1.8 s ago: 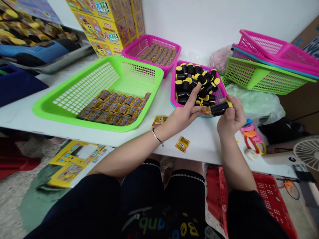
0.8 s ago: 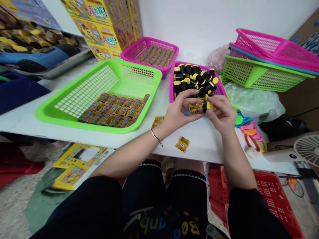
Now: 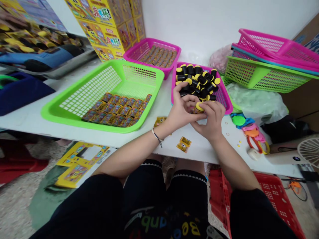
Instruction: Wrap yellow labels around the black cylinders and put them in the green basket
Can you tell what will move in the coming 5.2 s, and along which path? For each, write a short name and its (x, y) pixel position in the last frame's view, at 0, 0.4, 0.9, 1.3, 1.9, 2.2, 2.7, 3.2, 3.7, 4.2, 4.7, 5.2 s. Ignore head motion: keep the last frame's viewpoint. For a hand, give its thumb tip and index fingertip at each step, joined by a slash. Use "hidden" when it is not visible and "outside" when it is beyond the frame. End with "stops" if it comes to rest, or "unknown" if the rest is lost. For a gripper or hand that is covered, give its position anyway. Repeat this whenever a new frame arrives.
black cylinder with yellow cap: (196, 108) (193, 113) (195, 112) (150, 90) (145, 95) (142, 97) stops
yellow printed label sleeve: (192, 108) (179, 104) (162, 98) (148, 94) (144, 96) stops
black cylinder with yellow cap: hidden hidden hidden hidden hidden hidden hidden hidden (235, 91) (228, 95) (221, 100) (216, 102)
yellow printed label sleeve: (184, 144) (184, 144) (184, 144) (184, 144) (184, 144) (187, 146) (188, 143) (182, 148) (184, 141) (208, 109) (204, 109) (202, 107)
left hand: (207, 117)/(190, 85) (203, 121)/(200, 97) (204, 117)/(200, 99) (157, 97)/(155, 91) (154, 94)/(149, 87) (185, 149)/(189, 138) (188, 151)/(186, 147) (177, 165)/(185, 157) (178, 149)/(185, 148) (211, 117)/(209, 108) (200, 112)/(202, 106) (199, 109)/(200, 103)
right hand: (193, 117)/(199, 105) (188, 123)/(190, 114) (191, 121)/(193, 115) (206, 108)/(210, 100) (207, 104)/(208, 96) (207, 104)/(207, 96) (220, 100)/(220, 94) (206, 103)/(209, 93) (227, 93)/(238, 82) (232, 98)/(234, 80) (233, 99)/(219, 89) (225, 100)/(215, 91)

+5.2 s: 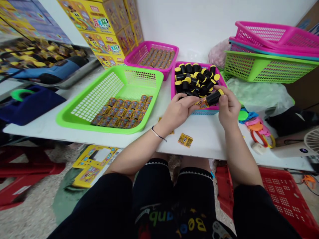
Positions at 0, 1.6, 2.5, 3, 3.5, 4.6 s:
black cylinder with yellow cap: (214, 98) (204, 107) (190, 111) (191, 115) (190, 121) (191, 118)
yellow printed label sleeve: (202, 104) hidden (191, 114) hidden hidden hidden
right hand: (222, 96)/(213, 87) (206, 113)/(203, 100) (188, 121)/(194, 110) (190, 125)/(192, 117) (190, 128)/(190, 123) (189, 125)/(190, 120)

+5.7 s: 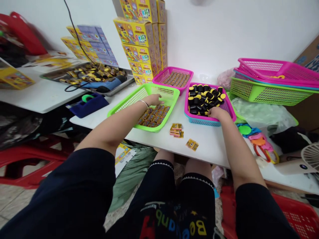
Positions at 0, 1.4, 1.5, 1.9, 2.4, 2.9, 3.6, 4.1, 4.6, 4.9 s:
black cylinder with yellow cap: hidden (221, 108) (223, 107) (217, 105) (209, 108) (204, 109) (200, 110) (198, 114) (195, 118) (194, 118)
yellow printed label sleeve: (192, 145) (196, 134) (202, 116) (202, 111) (201, 110) (197, 112) (197, 113) (197, 119) hidden hidden
left hand: (166, 104)/(161, 98) (197, 134)/(196, 133) (205, 120)/(203, 116) (199, 107)/(199, 116) (197, 111)/(203, 108) (205, 117)/(205, 108) (205, 119)/(204, 104) (207, 121)/(198, 107) (204, 127)/(204, 114) (203, 128)/(201, 110)
right hand: (207, 119)/(206, 117) (215, 107)/(222, 104) (216, 107)/(224, 103) (219, 107)/(221, 100) (213, 110)/(215, 112) (207, 113)/(212, 113) (206, 116)/(205, 114) (195, 124)/(199, 115) (193, 127)/(196, 117) (194, 126)/(195, 119)

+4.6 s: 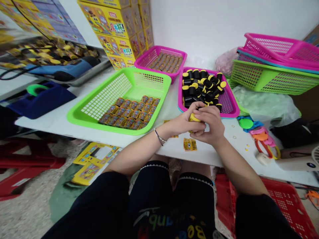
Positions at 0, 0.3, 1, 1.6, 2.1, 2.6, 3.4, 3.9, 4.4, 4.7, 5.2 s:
black cylinder with yellow cap: (195, 118) (194, 117) (199, 117) (197, 124) (168, 94) (153, 96) (139, 98) stops
black cylinder with yellow cap: hidden hidden hidden hidden hidden hidden (213, 90) (215, 104) (218, 102) (223, 100) (213, 110)
yellow printed label sleeve: (190, 144) (190, 144) (190, 144) (190, 144) (190, 144) (190, 144) (189, 145) (188, 151) (201, 118) (202, 111) (197, 113)
left hand: (207, 129)/(205, 110) (205, 128)/(201, 105) (204, 122)/(201, 114) (204, 135)/(201, 111) (176, 102)/(171, 94) (147, 101)/(140, 98) (185, 161)/(190, 152) (182, 151)/(191, 148) (206, 119)/(199, 122) (203, 102)/(198, 121) (190, 105)/(196, 123)
right hand: (191, 127)/(196, 117) (192, 126)/(194, 119) (194, 124)/(195, 120) (193, 132)/(194, 130) (207, 112)/(210, 102) (206, 109)/(207, 106) (208, 93)/(210, 86) (210, 108)/(215, 98) (213, 106)/(219, 98) (223, 107)/(227, 95) (217, 114)/(216, 105)

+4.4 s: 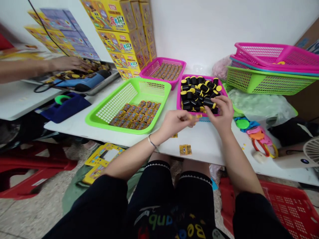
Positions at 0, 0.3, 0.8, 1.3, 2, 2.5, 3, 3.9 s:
black cylinder with yellow cap: (210, 104) (213, 102) (203, 110) (201, 112) (191, 115) (186, 118) (187, 124) (132, 97)
yellow printed label sleeve: (195, 118) (196, 112) (191, 114) (192, 114) (189, 118) hidden hidden hidden
left hand: (198, 119)/(193, 122) (194, 104)/(193, 121) (184, 107)/(192, 123) (200, 119)/(198, 117) (199, 127)/(197, 116) (200, 124)/(193, 114) (200, 136)/(197, 114) (140, 102)/(137, 99)
right hand: (206, 108)/(211, 101) (213, 108)/(217, 98) (207, 114)/(207, 106) (203, 118)/(205, 108) (194, 132)/(189, 114) (189, 128)/(187, 118) (189, 131)/(190, 127) unknown

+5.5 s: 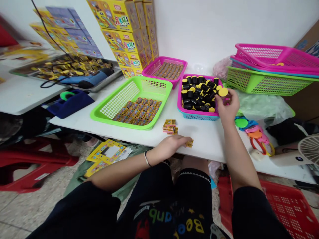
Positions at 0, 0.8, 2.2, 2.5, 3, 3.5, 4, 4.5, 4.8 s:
black cylinder with yellow cap: (224, 94) (219, 100) (200, 111) (198, 109) (193, 116) (192, 119) (191, 120) (191, 121) (193, 115)
yellow printed label sleeve: (189, 142) (202, 112) (194, 113) (194, 112) (192, 118) hidden hidden hidden (190, 116)
left hand: (183, 142)/(191, 140) (199, 110)/(200, 109) (199, 114)/(194, 101) (199, 111)/(191, 98) (202, 125)/(199, 111) (201, 129)/(202, 119) (200, 130)/(201, 110) (201, 130)/(201, 109) (202, 121)/(199, 107)
right hand: (216, 96)/(223, 89) (219, 103)/(213, 96) (203, 113)/(200, 105) (201, 114)/(197, 103) (191, 124)/(192, 113) (188, 127)/(189, 120) (188, 130)/(190, 123) (190, 132)/(192, 122) (192, 124)/(197, 115)

